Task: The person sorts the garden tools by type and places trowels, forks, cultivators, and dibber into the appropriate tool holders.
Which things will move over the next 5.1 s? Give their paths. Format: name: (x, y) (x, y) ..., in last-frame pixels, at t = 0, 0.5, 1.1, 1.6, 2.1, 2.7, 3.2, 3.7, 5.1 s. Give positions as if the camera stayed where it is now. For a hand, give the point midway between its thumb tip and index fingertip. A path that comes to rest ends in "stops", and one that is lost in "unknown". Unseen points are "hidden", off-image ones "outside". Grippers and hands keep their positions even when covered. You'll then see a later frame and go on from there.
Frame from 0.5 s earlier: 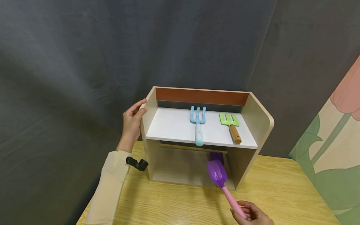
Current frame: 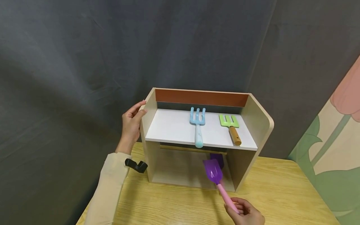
purple toy shovel with pink handle: (218, 182) (216, 178) (211, 174) (208, 171) (203, 171) (200, 172) (197, 172) (197, 172) (192, 168)
right hand: (232, 201) (229, 196) (221, 191) (217, 187) (212, 186) (207, 186) (203, 185) (203, 183) (196, 180)

